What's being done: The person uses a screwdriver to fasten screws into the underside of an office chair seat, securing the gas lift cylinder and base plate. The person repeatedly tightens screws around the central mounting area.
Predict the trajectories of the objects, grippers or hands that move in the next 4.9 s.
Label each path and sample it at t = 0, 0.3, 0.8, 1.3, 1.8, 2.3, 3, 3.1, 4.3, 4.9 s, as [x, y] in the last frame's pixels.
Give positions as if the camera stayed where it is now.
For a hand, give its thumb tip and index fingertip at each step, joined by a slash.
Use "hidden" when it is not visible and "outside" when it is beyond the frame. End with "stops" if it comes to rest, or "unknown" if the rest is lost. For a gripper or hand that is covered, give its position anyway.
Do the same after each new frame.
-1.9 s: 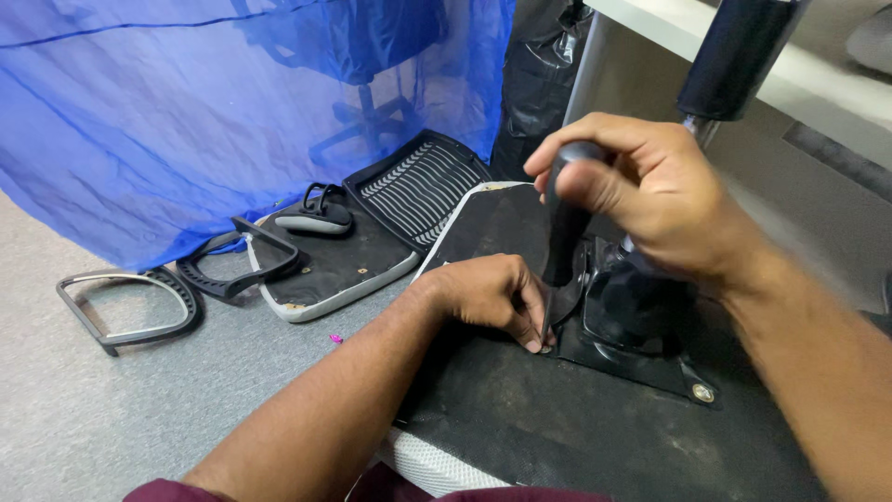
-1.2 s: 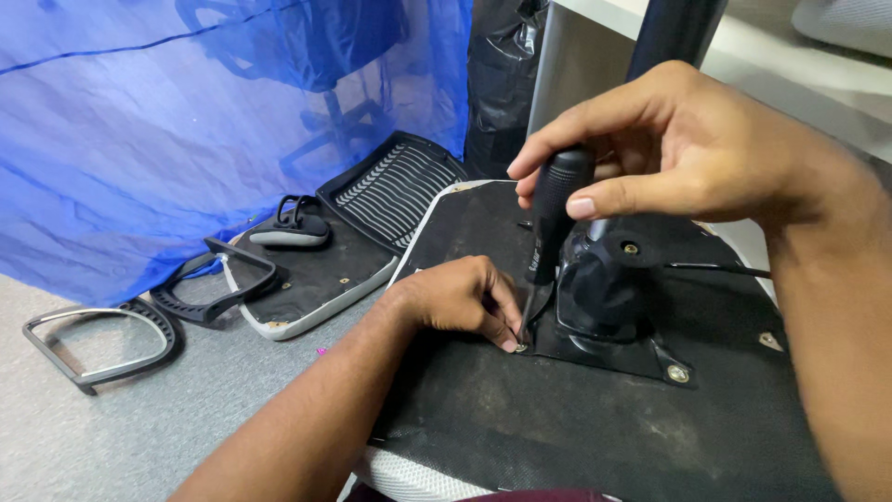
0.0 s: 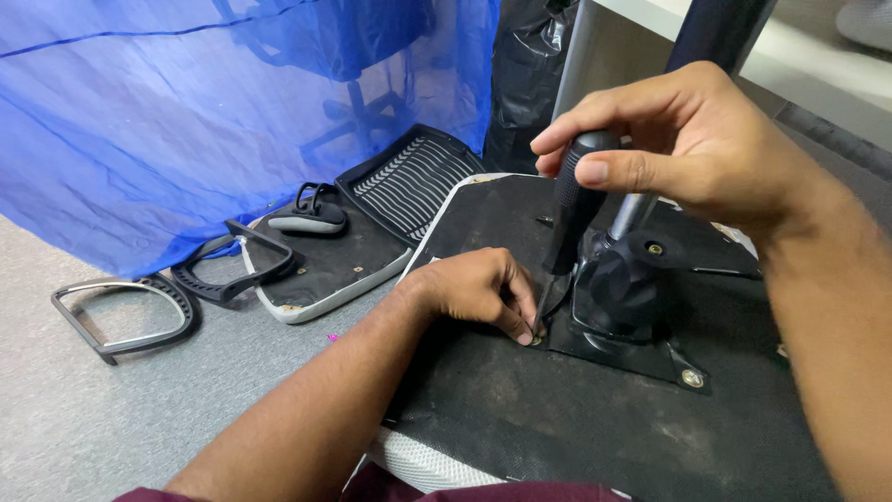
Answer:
right hand: [584, 177]/[550, 148] [597, 175]/[553, 145] [540, 179]/[531, 130] [553, 173]/[526, 135] [560, 170]/[536, 139] [565, 158]/[544, 135] [578, 151]/[551, 133] [567, 156]/[546, 137] [580, 184]/[542, 148] [554, 149]/[523, 129]

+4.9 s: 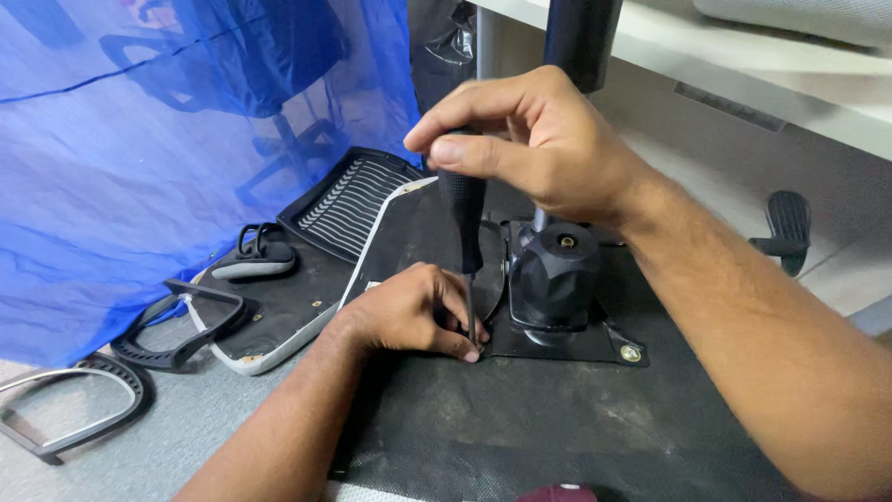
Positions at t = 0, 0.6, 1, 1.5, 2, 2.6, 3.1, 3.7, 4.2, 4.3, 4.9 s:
black-handled screwdriver: [468, 234] [473, 233] [480, 231] stops
right hand: [440, 158]/[410, 143] [450, 164]/[420, 145] [467, 165]/[440, 145] [475, 164]/[455, 142] [480, 176]/[454, 145] [492, 172]/[451, 140] [496, 182]/[450, 139] [481, 181]/[444, 146] [480, 174]/[438, 151] [466, 180]/[439, 153] [488, 171]/[462, 146]

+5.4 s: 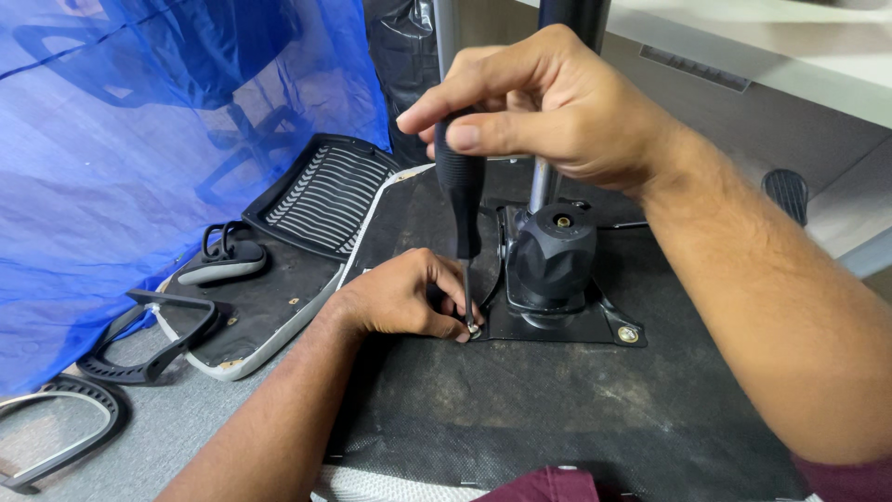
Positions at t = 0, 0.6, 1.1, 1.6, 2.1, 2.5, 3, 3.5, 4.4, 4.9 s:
right hand: [457, 147]/[421, 120] [475, 145]/[429, 130] [466, 142]/[434, 126] [478, 135]/[440, 119] [471, 123]/[440, 113] [455, 123]/[432, 112] [444, 140]/[413, 117] [451, 134]/[428, 120] [490, 127]/[432, 102] [482, 122]/[426, 101]

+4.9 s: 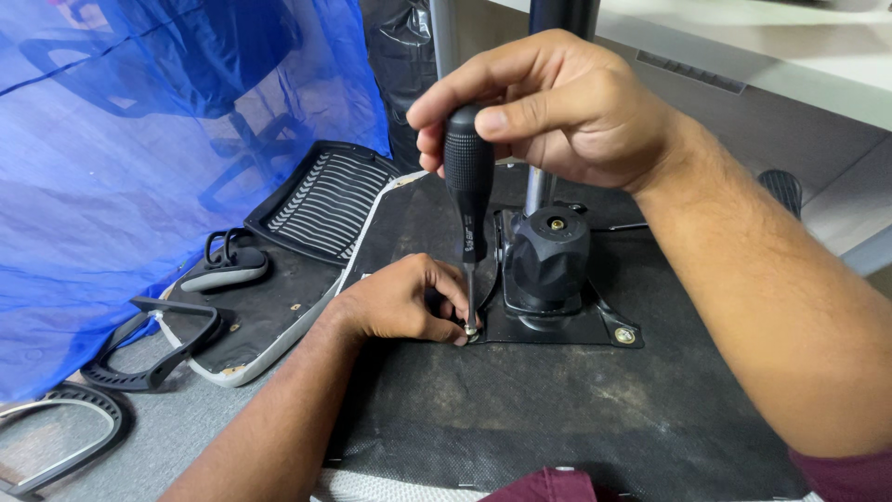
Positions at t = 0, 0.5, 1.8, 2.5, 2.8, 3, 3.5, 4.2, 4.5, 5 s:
right hand: [474, 127]/[420, 106] [471, 107]/[418, 107] [451, 115]/[421, 113] [457, 108]/[411, 102] [453, 108]/[415, 108] [443, 111]/[415, 109] [441, 114]/[409, 105] [465, 96]/[428, 109] [442, 103]/[424, 112] [452, 102]/[426, 112]

